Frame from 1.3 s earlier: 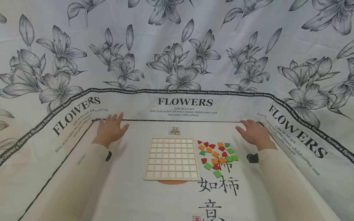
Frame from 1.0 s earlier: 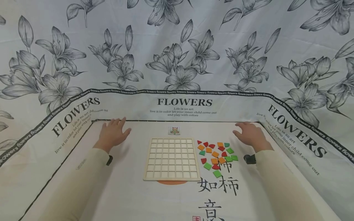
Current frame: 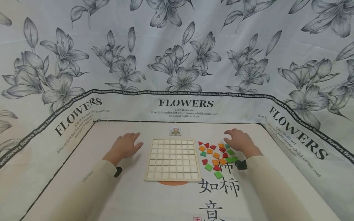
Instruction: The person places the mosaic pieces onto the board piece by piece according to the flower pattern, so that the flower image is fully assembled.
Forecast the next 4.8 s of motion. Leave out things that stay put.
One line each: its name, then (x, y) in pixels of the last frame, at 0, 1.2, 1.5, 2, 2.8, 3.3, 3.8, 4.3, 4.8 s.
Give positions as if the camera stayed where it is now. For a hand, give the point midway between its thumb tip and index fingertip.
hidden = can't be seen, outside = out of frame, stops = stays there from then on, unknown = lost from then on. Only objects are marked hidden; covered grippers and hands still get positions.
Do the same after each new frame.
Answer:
red quarter-circle tile: (213, 147) (213, 147) (213, 147) (213, 147) (213, 147) (214, 146) (212, 146) (201, 142) (193, 142)
left hand: (146, 137) (155, 152) stops
right hand: (229, 137) (220, 146) (219, 147) (217, 149) (217, 149) (218, 149) (218, 146) (207, 141) (198, 141)

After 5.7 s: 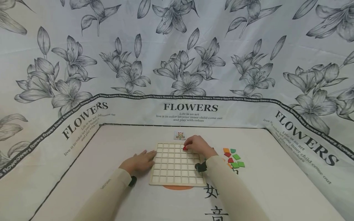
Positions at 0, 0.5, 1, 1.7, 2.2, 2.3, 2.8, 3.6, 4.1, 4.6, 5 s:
red triangle tile: (205, 148) (205, 148) (205, 148) (205, 148) (205, 148) (205, 148) (205, 149) (189, 144) (179, 145) (178, 146) (177, 147)
right hand: (191, 146) (189, 147) (189, 149) (198, 146) (209, 146) (209, 147) (209, 148) (194, 144) (185, 145) (183, 146) (181, 147)

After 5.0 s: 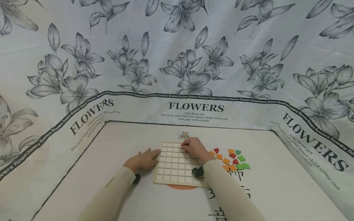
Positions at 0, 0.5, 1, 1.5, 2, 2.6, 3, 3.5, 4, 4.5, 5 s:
red quarter-circle tile: (216, 150) (216, 150) (216, 150) (216, 150) (216, 150) (216, 150) (216, 150) (215, 151) (212, 146) (199, 146) (186, 146)
right hand: (186, 147) (185, 150) (185, 150) (189, 149) (191, 146) (216, 145) (222, 151) (221, 151) (216, 146) (203, 143) (191, 145)

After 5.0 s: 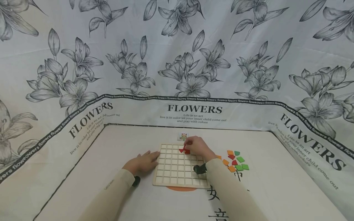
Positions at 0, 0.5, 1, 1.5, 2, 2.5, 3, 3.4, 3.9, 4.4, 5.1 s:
red quarter-circle tile: (185, 147) (177, 148) (175, 150) stops
orange square tile: (211, 155) (211, 155) (211, 155) (211, 155) (211, 155) (211, 155) (211, 155) (211, 155) (210, 155) (206, 151) (188, 153)
right hand: (190, 146) (182, 146) (179, 148) (178, 150) (179, 152) (186, 148) (207, 146) (215, 152) (215, 155) (210, 153) (191, 154)

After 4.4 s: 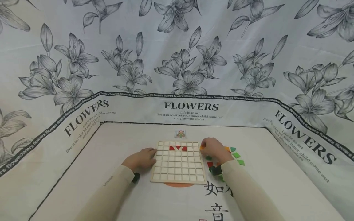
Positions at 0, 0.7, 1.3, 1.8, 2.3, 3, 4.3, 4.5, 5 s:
orange square tile: (202, 148) (185, 150) (178, 153) stops
orange square tile: (215, 154) (215, 154) (215, 154) (215, 154) (215, 154) hidden (208, 152) (202, 152) (190, 153)
right hand: (207, 149) (188, 151) (183, 154) (182, 153) (185, 151) (207, 149) (211, 152) (205, 152) (194, 153)

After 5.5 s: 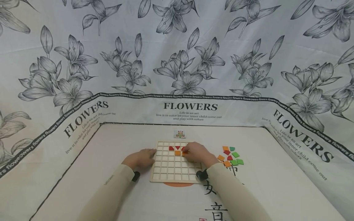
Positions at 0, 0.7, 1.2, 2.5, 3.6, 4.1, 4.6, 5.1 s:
orange square tile: (221, 158) (221, 158) hidden (220, 158) (202, 151) (187, 151) (177, 152) (172, 153)
right hand: (189, 153) (188, 154) (195, 151) (225, 159) (206, 153) (191, 152) (181, 152) (176, 154)

